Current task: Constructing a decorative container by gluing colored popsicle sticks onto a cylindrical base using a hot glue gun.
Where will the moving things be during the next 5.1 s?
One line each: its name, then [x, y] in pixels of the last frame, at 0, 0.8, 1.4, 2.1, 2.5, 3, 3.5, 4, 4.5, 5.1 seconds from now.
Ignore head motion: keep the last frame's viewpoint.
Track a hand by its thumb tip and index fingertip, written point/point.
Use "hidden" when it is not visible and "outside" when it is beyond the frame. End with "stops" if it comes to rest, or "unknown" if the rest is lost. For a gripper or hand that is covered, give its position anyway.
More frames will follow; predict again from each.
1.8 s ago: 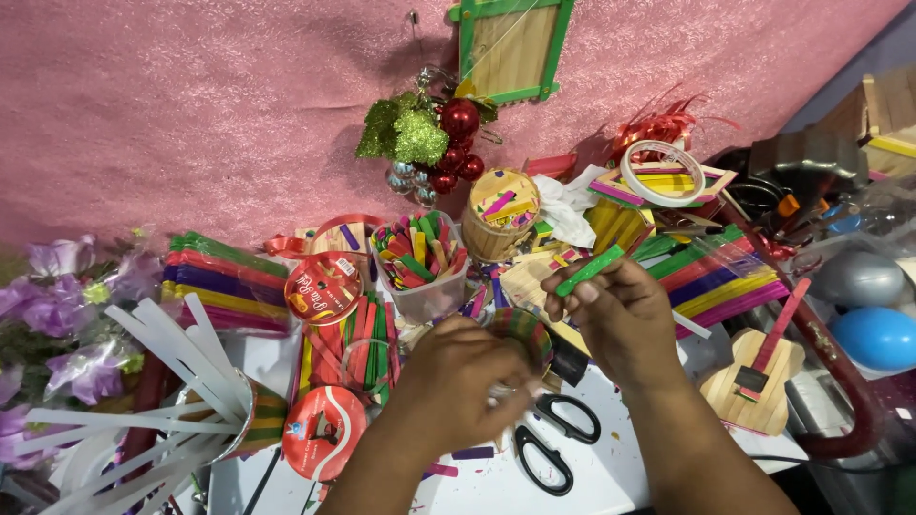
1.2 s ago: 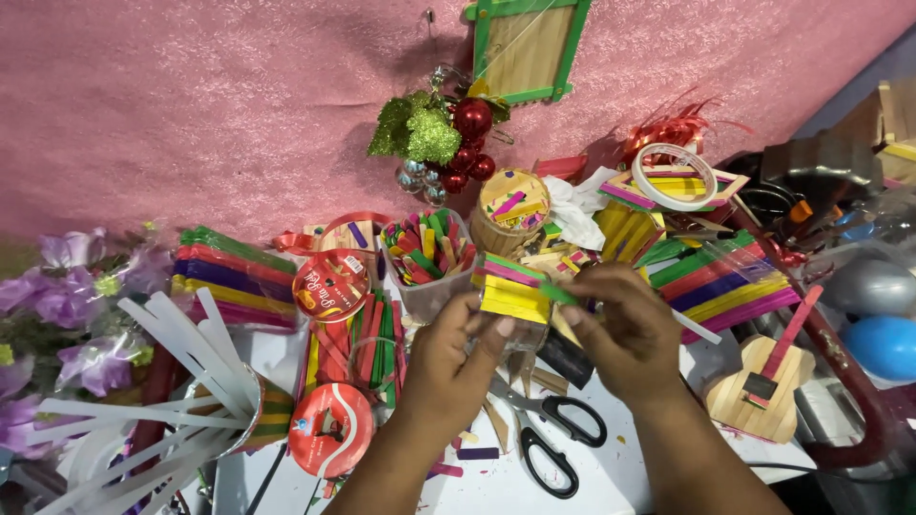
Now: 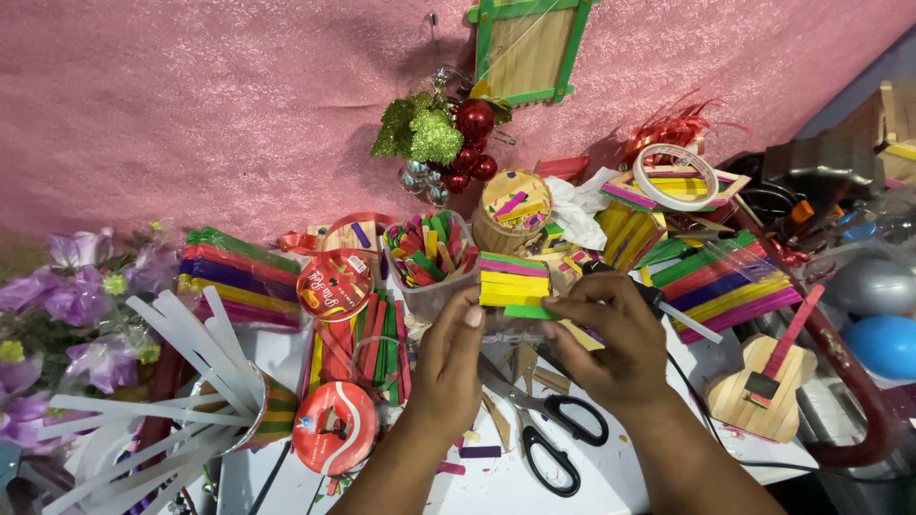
short green popsicle stick: [535, 312] [622, 279] [584, 302] [528, 313] [524, 314] [514, 322] [513, 327] [514, 330] [515, 338] [519, 356]
clear cylinder container with colored sticks and cardboard base: [514, 293] [558, 317] [540, 338] [495, 305] [493, 306] [484, 309] [485, 312] [485, 316] [489, 320] [498, 342]
left hand: [472, 310]/[503, 292] [542, 339]/[546, 331] [564, 380]/[530, 300] [501, 323]/[467, 271] [502, 323]/[467, 271] [492, 313]/[460, 272] [489, 311]/[461, 271] [489, 310]/[468, 273] [490, 312]/[476, 277] [503, 321]/[496, 294]
right hand: [543, 327]/[550, 303] [614, 300]/[631, 288] [586, 319]/[591, 301] [541, 333]/[547, 310] [537, 335]/[546, 314] [529, 345]/[529, 316] [531, 346]/[523, 315] [533, 354]/[523, 319] [536, 361]/[524, 325] [530, 382]/[526, 329]

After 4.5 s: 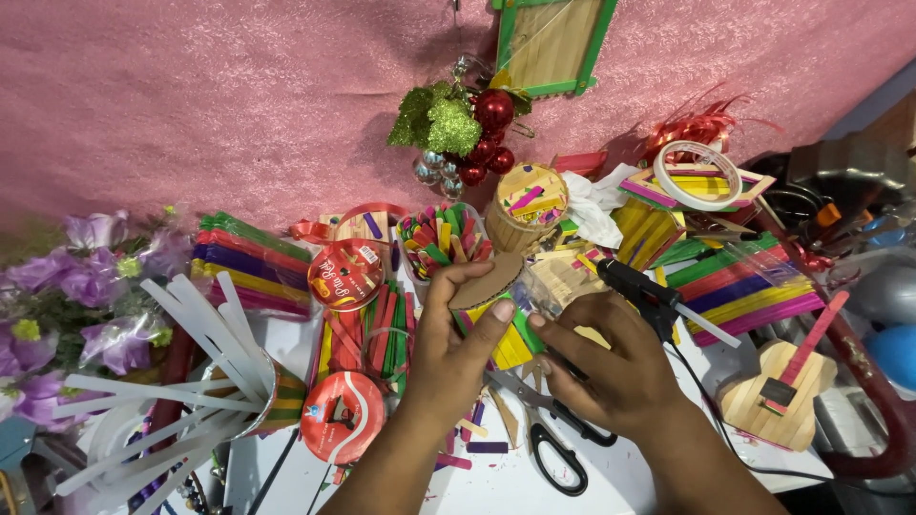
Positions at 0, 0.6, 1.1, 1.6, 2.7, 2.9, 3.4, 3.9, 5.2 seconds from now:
short green popsicle stick: [528, 333] [532, 352] [532, 356] [529, 351] [522, 350] [523, 350] [525, 349] [538, 318] [556, 339]
clear cylinder container with colored sticks and cardboard base: [502, 315] [511, 337] [513, 339] [513, 339] [511, 343] [511, 343] [514, 339] [525, 294] [553, 339]
left hand: [504, 306]/[490, 270] [517, 315]/[510, 288] [517, 315]/[512, 292] [508, 307]/[512, 294] [511, 312]/[507, 301] [512, 312]/[508, 301] [510, 310]/[509, 297] [497, 324]/[447, 241] [575, 388]/[548, 302]
right hand: [549, 357]/[538, 320] [542, 378]/[540, 325] [542, 383]/[537, 326] [542, 384]/[536, 325] [525, 383]/[535, 378] [526, 377]/[533, 378] [537, 366]/[547, 375] [587, 337]/[565, 319] [583, 319]/[565, 267]

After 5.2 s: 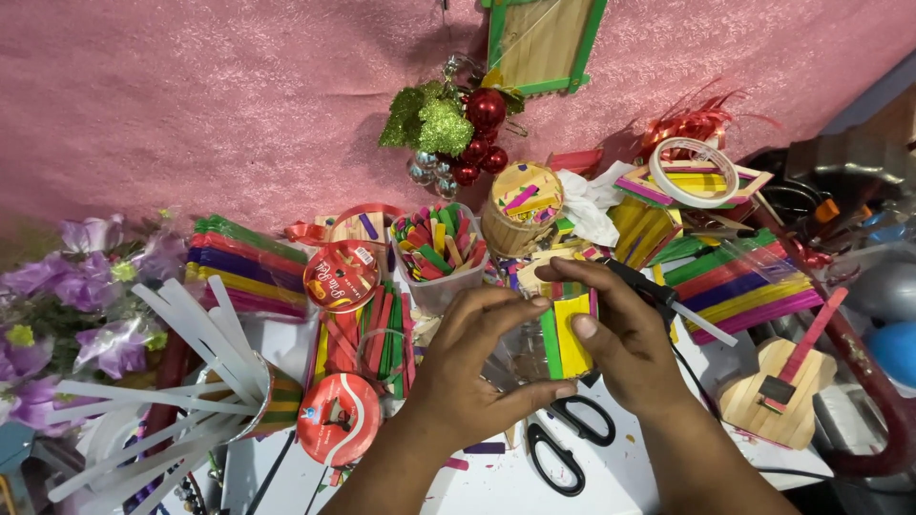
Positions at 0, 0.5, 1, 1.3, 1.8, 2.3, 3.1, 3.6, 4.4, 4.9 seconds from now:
short green popsicle stick: [551, 340] [534, 344] [519, 351] [515, 354] [507, 312] hidden hidden hidden hidden hidden
clear cylinder container with colored sticks and cardboard base: [548, 340] [545, 341] [546, 342] [546, 346] [532, 327] [530, 307] [535, 301] [547, 291] [544, 293] [534, 303]
left hand: [570, 389]/[541, 303] [564, 393]/[537, 296] [555, 392]/[528, 297] [561, 402]/[535, 306] [562, 380]/[511, 266] [498, 330]/[490, 256] [504, 323]/[474, 248] [423, 293]/[434, 280] [426, 302]/[429, 303] [415, 293]/[421, 300]
right hand: [578, 319]/[560, 267] [574, 330]/[563, 267] [589, 329]/[571, 285] [581, 334]/[568, 301] [587, 327]/[583, 303] [611, 298]/[611, 295] [551, 354]/[596, 263] [562, 339]/[623, 247] [558, 341]/[608, 248] [557, 351]/[598, 256]

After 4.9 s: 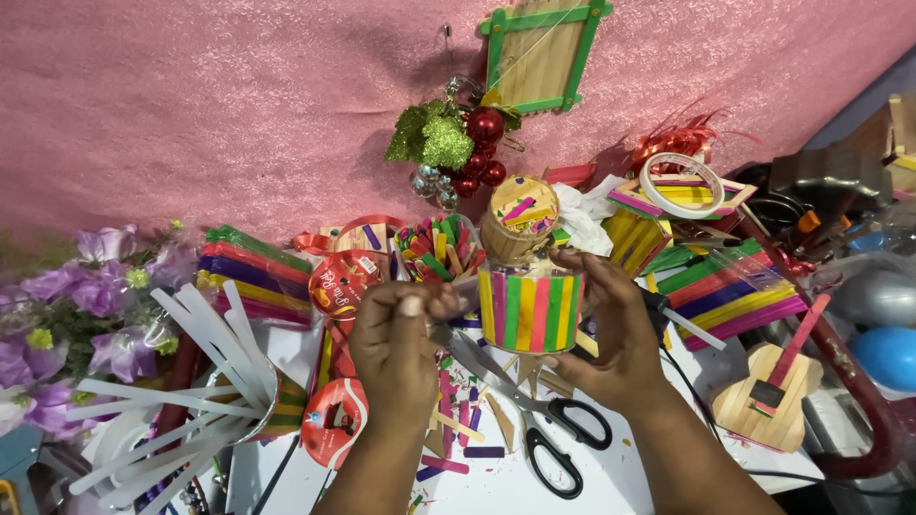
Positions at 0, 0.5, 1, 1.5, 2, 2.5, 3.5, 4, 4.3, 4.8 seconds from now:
short green popsicle stick: hidden [502, 318] [499, 371] [525, 357] [540, 321] [536, 318] [543, 313] [553, 316] [531, 327] hidden
clear cylinder container with colored sticks and cardboard base: [530, 308] [552, 309] [536, 339] [552, 327] [564, 302] [562, 301] [565, 298] [561, 302] [552, 311] [530, 330]
left hand: [416, 298]/[423, 304] [409, 304]/[445, 293] [505, 346]/[502, 341] [465, 325]/[476, 302] [467, 316]/[476, 306] [482, 322]/[486, 317] [483, 316]/[481, 308] [467, 312]/[473, 311] [512, 341]/[492, 274] [530, 346]/[509, 346]
right hand: [552, 353]/[589, 262] [587, 361]/[602, 258] [575, 359]/[553, 258] [579, 361]/[570, 251] [593, 333]/[604, 227] [587, 337]/[607, 232] [596, 333]/[606, 229] [613, 334]/[592, 232] [591, 344]/[583, 243] [522, 365]/[544, 262]

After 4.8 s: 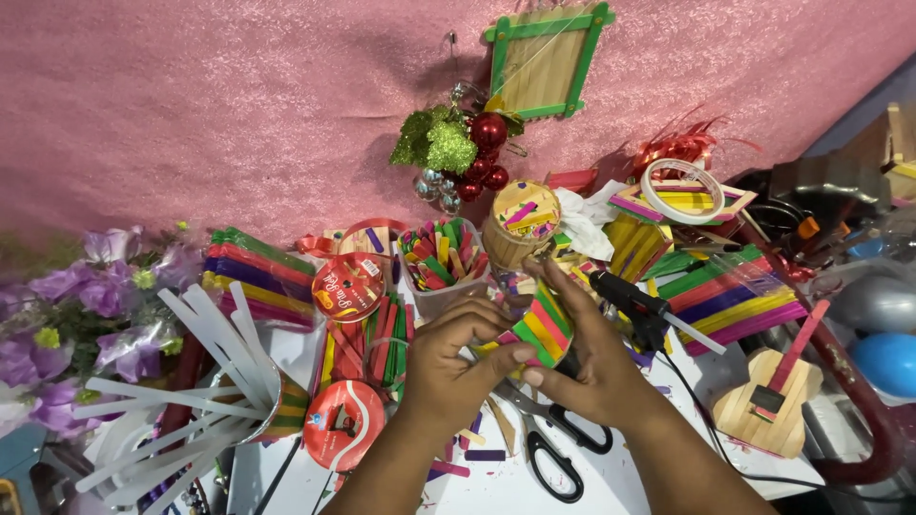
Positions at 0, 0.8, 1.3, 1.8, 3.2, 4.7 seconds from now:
short green popsicle stick: hidden hidden hidden hidden [537, 326] [567, 285]
clear cylinder container with colored sticks and cardboard base: [532, 332] [540, 309] [535, 307] [535, 308] [542, 296] [548, 302]
left hand: [533, 348]/[512, 347] [520, 334]/[534, 325] [510, 325]/[506, 354] [506, 322]/[512, 340] [516, 332]/[530, 322] [546, 354]/[539, 339]
right hand: [525, 367]/[547, 265] [557, 334]/[550, 284] [540, 344]/[541, 287] [539, 343]/[541, 286] [550, 334]/[551, 290] [595, 294]/[571, 267]

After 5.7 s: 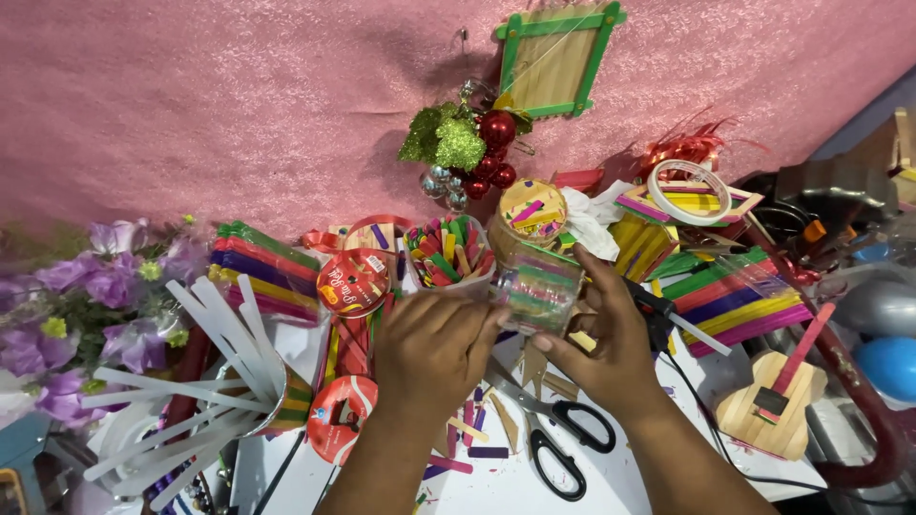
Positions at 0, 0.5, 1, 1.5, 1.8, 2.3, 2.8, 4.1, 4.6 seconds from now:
clear cylinder container with colored sticks and cardboard base: [540, 290] [522, 297] [524, 357] [549, 387] [550, 388] [544, 396] [530, 375] [355, 262] [353, 260]
left hand: [503, 309]/[495, 314] [508, 322]/[507, 321] [516, 351]/[524, 312] [547, 373]/[540, 354] [536, 355]/[542, 341] [511, 334]/[498, 346] [513, 342]/[520, 327] [347, 314]/[340, 285] [348, 312]/[340, 282]
right hand: [534, 337]/[578, 248] [523, 342]/[554, 255] [543, 352]/[519, 294] [560, 366]/[527, 333] [581, 354]/[532, 351] [565, 360]/[505, 360] [568, 329]/[511, 303] [485, 250]/[474, 243] [456, 242]/[459, 247]

